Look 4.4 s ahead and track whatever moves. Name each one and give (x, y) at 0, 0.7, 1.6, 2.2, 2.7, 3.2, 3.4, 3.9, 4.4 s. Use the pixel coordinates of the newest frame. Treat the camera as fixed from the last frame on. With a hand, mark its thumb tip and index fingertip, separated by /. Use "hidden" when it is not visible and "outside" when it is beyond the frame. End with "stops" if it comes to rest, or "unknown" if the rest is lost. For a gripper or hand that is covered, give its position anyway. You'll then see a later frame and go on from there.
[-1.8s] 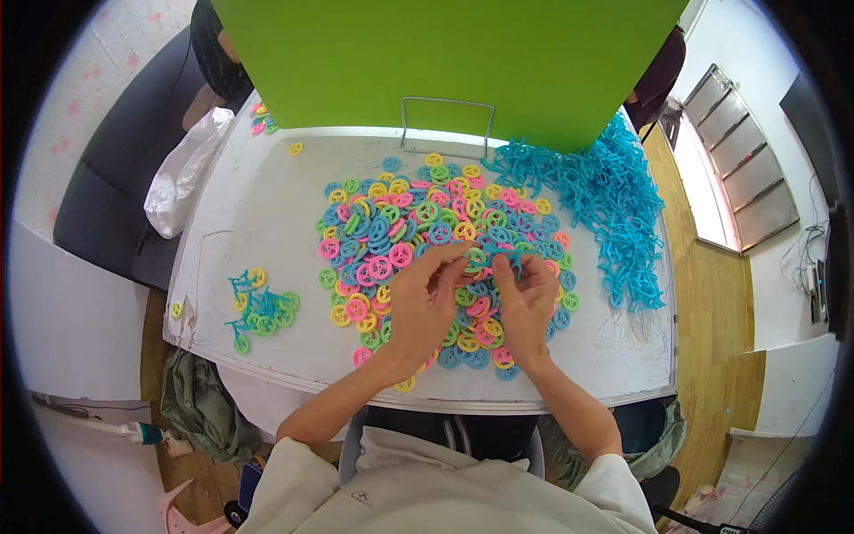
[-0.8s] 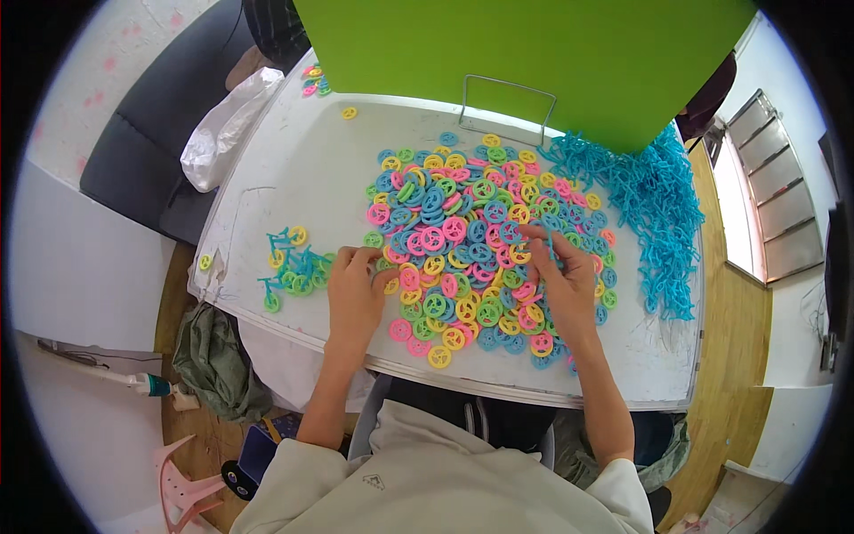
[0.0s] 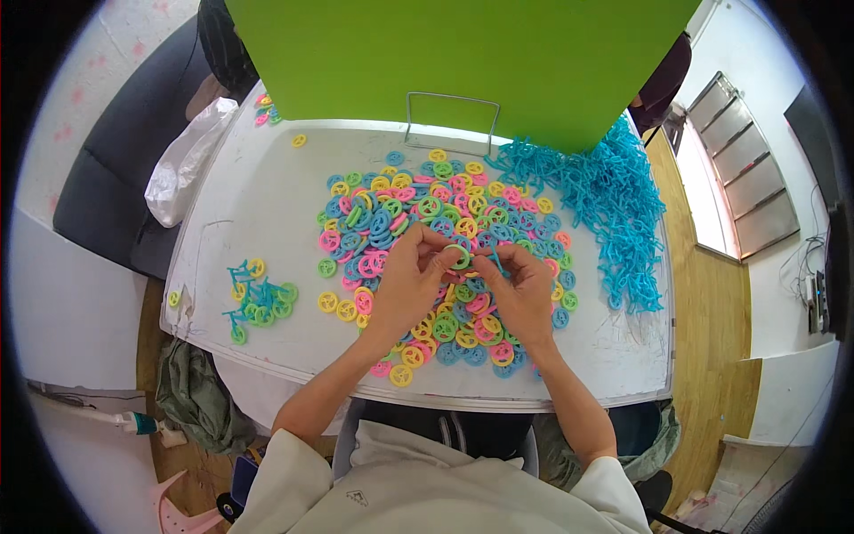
teal toy bicycle frame: (495, 260) (490, 261) (483, 268) (389, 267) (263, 264) hidden hidden hidden hidden
left hand: (457, 252)/(449, 247) (457, 249)/(453, 245) (456, 254)/(462, 240) (353, 246)/(365, 239) (238, 338)/(231, 330) (357, 420)/(357, 408) (358, 418)/(358, 406) (354, 423)/(356, 413) (409, 375)/(382, 302)
right hand: (478, 264)/(479, 255) (471, 264)/(478, 240) (475, 266)/(475, 260) (474, 292)/(468, 268) (516, 492)/(506, 492) (533, 458)/(536, 444) (534, 459)/(536, 446) (521, 454)/(522, 441) (456, 385)/(449, 348)

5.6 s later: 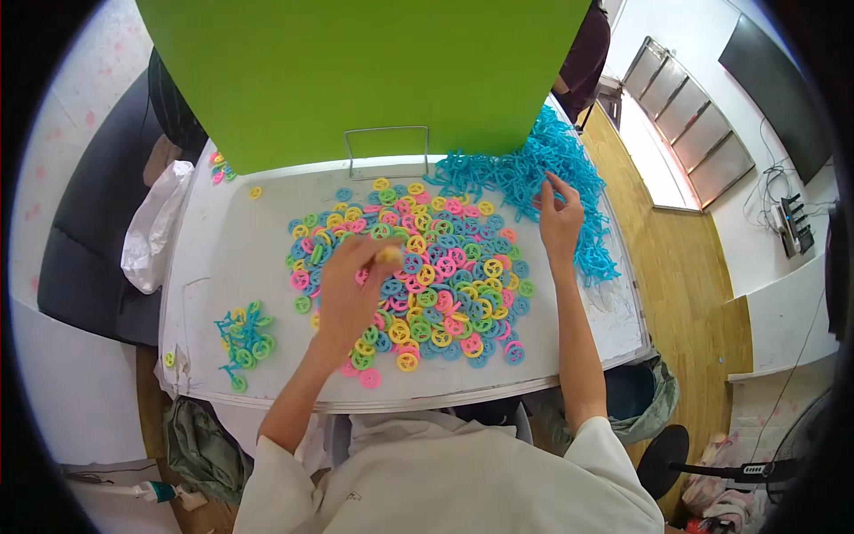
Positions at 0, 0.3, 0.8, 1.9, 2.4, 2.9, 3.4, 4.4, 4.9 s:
yellow toy wheel: (390, 255) (404, 231) (409, 244) (411, 248) (426, 258) (417, 250) (418, 255) (425, 261) (424, 247)
teal toy bicycle frame: hidden hidden hidden (544, 204) (463, 236) (448, 249) (448, 253) (453, 258) (449, 251)
left hand: (388, 269)/(390, 249) (410, 234)/(407, 219) (412, 249)/(416, 225) (416, 254)/(421, 232) (433, 258)/(425, 251) (423, 252)/(417, 244) (421, 255)/(414, 249) (426, 261)/(418, 255) (418, 250)/(421, 237)
right hand: (545, 184)/(545, 176) (526, 197)/(532, 184) (531, 195)/(542, 182) (539, 188)/(537, 180) (458, 237)/(456, 225) (438, 259)/(434, 246) (436, 264)/(433, 256) (440, 271)/(437, 261) (440, 259)/(439, 238)

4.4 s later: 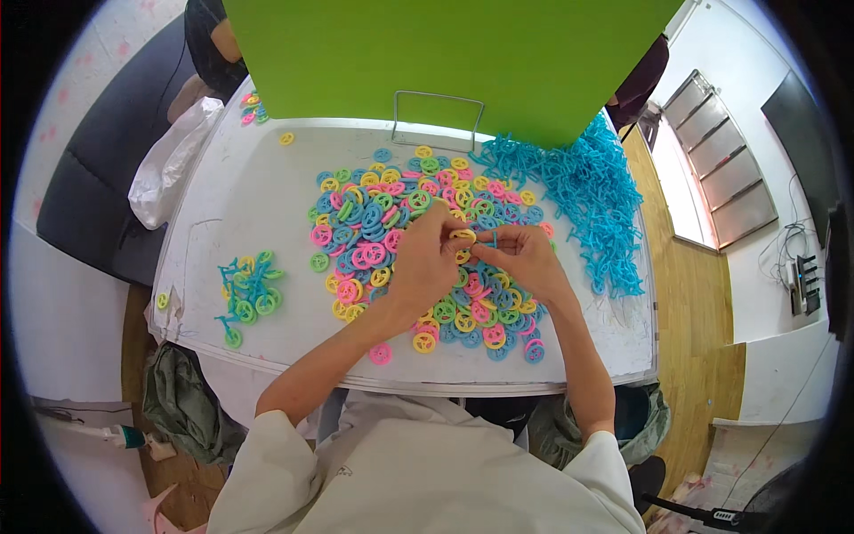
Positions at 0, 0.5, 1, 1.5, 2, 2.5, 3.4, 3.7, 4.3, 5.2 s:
teal toy bicycle frame: (491, 240) (489, 231) (486, 230) (485, 240) (490, 237) (489, 237) (497, 212) (496, 216) (497, 239) (489, 236)
left hand: (462, 237)/(455, 229) (458, 224)/(463, 211) (458, 222)/(464, 212) (456, 227)/(465, 218) (453, 221)/(460, 215) (455, 222)/(459, 215) (465, 246)/(462, 229) (461, 218)/(454, 215) stops
right hand: (476, 250)/(473, 240) (479, 238)/(481, 216) (483, 238)/(483, 226) (472, 243)/(474, 238) (475, 235)/(475, 234) (476, 236)/(478, 228) (502, 219)/(500, 204) (499, 224)/(496, 215) (481, 250)/(488, 236) (477, 246)/(476, 235)

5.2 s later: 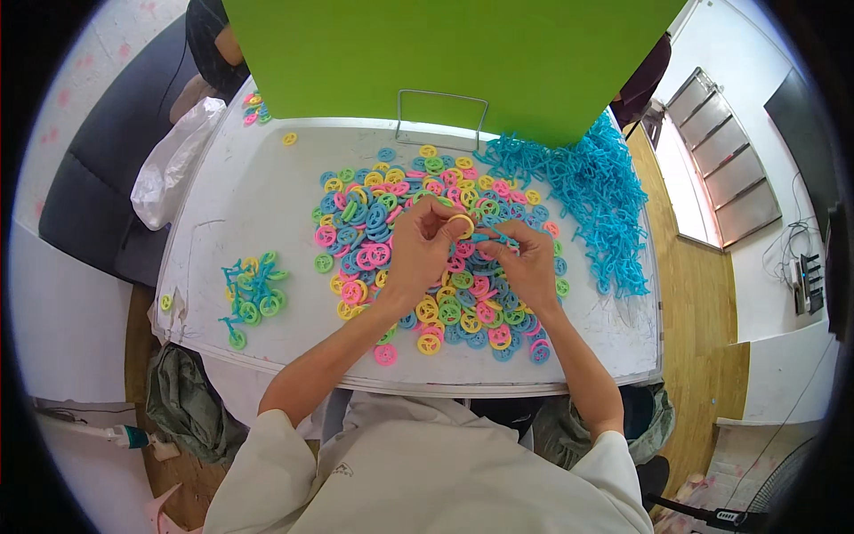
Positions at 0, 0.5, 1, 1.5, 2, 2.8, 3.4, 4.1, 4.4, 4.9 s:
teal toy bicycle frame: (495, 236) (494, 240) (503, 227) (504, 228) (509, 234) (261, 257) (257, 270) stops
yellow toy wheel: (459, 226) (458, 229) (474, 225) (478, 228) (472, 231) (276, 268) stops
pink toy wheel: hidden hidden hidden hidden hidden hidden (399, 241) (457, 231) (452, 232) (450, 235)
teal toy bicycle frame: hidden hidden hidden hidden hidden hidden (595, 223) (491, 233) (483, 242) (477, 245)
left hand: (466, 221)/(461, 218) (464, 224)/(458, 222) (467, 225)/(471, 217) (464, 231)/(472, 218) (463, 228)/(468, 222) (238, 262)/(238, 251) (393, 247)/(391, 229) (454, 223)/(457, 223) (449, 222)/(453, 227) (450, 232)/(448, 232)
right hand: (483, 246)/(482, 234) (483, 249)/(482, 234) (489, 236)/(488, 228) (495, 225)/(484, 231) (490, 234)/(492, 230) (578, 244)/(582, 229) (589, 225)/(592, 217) (506, 220)/(499, 214) (500, 231)/(495, 229) (483, 250)/(479, 237)

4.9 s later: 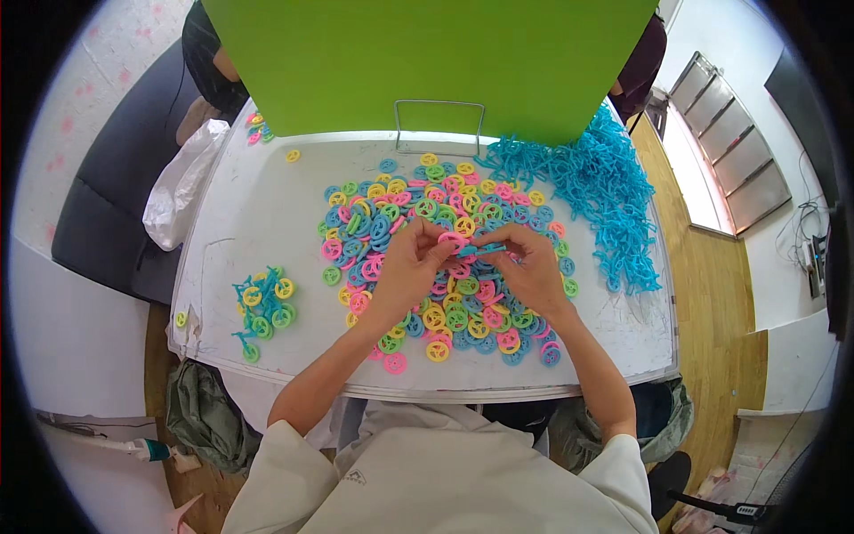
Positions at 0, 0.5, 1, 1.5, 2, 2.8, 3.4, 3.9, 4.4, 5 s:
teal toy bicycle frame: (480, 250) (488, 238) (491, 241) (493, 236) (494, 227) (505, 228) (490, 244) (485, 243) (490, 247) (482, 251)
left hand: (453, 239)/(451, 239) (455, 239)/(467, 217) (447, 256)/(470, 221) (454, 241)/(467, 219) (477, 256)/(481, 228) (465, 228)/(462, 227) (460, 240)/(455, 237) (461, 237)/(463, 221) (454, 236)/(465, 224) (453, 238)/(461, 227)
right hand: (487, 255)/(482, 241) (481, 246)/(483, 240) (488, 242)/(484, 249) (483, 241)/(489, 244) (498, 230)/(496, 207) (493, 236)/(490, 220) (474, 251)/(476, 236) (488, 246)/(487, 231) (478, 253)/(481, 242) (474, 254)/(483, 244)

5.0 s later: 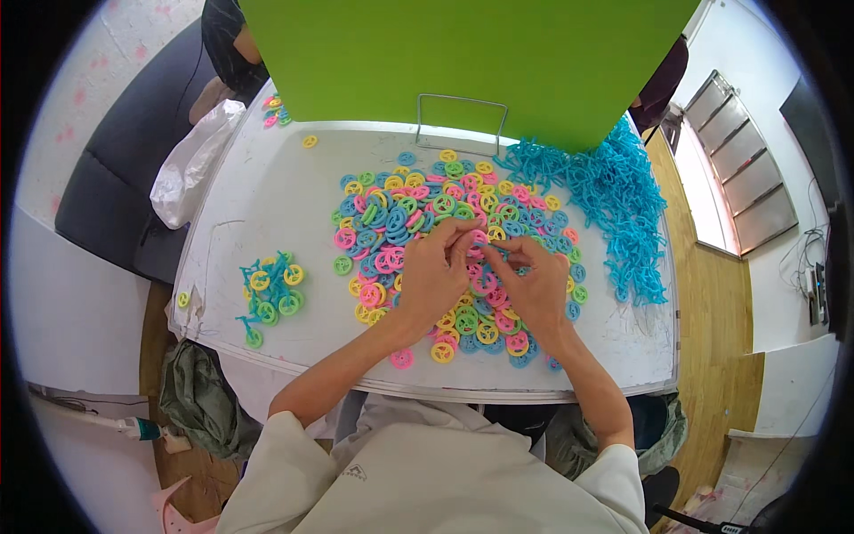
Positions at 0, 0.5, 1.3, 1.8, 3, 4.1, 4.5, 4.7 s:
teal toy bicycle frame: (498, 251) (486, 244) (284, 259) (270, 261) stops
pink toy wheel: (476, 242) (472, 249) (339, 256) (272, 260) stops
teal toy bicycle frame: hidden hidden hidden (638, 207) (497, 240) stops
blue toy wheel: hidden hidden hidden (366, 237) (476, 232) (462, 243) (462, 238) (470, 241)
left hand: (469, 236)/(478, 226) (463, 233)/(477, 227) (277, 263)/(274, 240) (376, 274)/(373, 251) (476, 237)/(483, 227) (456, 244)/(460, 239) (460, 239)/(460, 229) (465, 235)/(467, 225)
right hand: (489, 254)/(498, 245) (490, 256)/(493, 230) (589, 221)/(594, 203) (631, 189)/(630, 187) (489, 253)/(491, 240) (480, 255)/(486, 222) (480, 255)/(482, 226) (488, 249)/(489, 232)

